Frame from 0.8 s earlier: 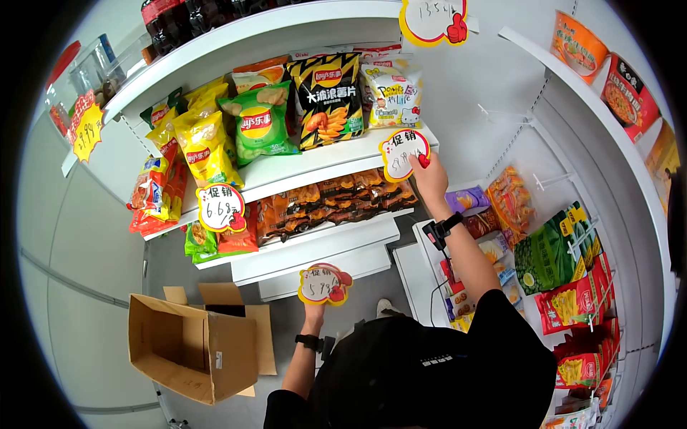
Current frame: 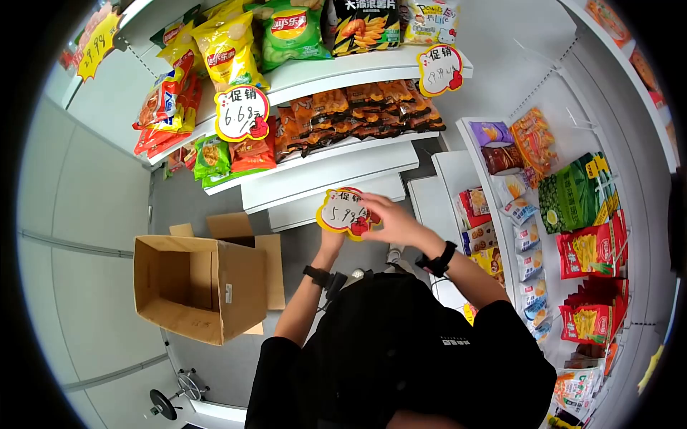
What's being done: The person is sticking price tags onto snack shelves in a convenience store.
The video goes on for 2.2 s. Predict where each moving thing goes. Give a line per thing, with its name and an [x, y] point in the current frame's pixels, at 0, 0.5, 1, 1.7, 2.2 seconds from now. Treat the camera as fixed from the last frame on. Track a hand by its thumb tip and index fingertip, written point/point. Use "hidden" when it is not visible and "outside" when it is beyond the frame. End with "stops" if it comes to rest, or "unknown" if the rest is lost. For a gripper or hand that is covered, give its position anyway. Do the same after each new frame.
yellow-edged promotional price tag with white back: [347, 212] [366, 209] [390, 210] [395, 211] [417, 193]
yellow-edged promotional price tag stack: hidden [373, 228] [384, 234] [383, 240] [368, 243]
left hand: [350, 213]/[345, 200] [368, 218]/[369, 217] [379, 227]/[380, 226] [379, 235]/[381, 234] [362, 240]/[365, 238]
right hand: [365, 235]/[362, 205] [382, 222]/[381, 213] [403, 215]/[403, 211] [408, 213]/[409, 209] [432, 196]/[432, 193]

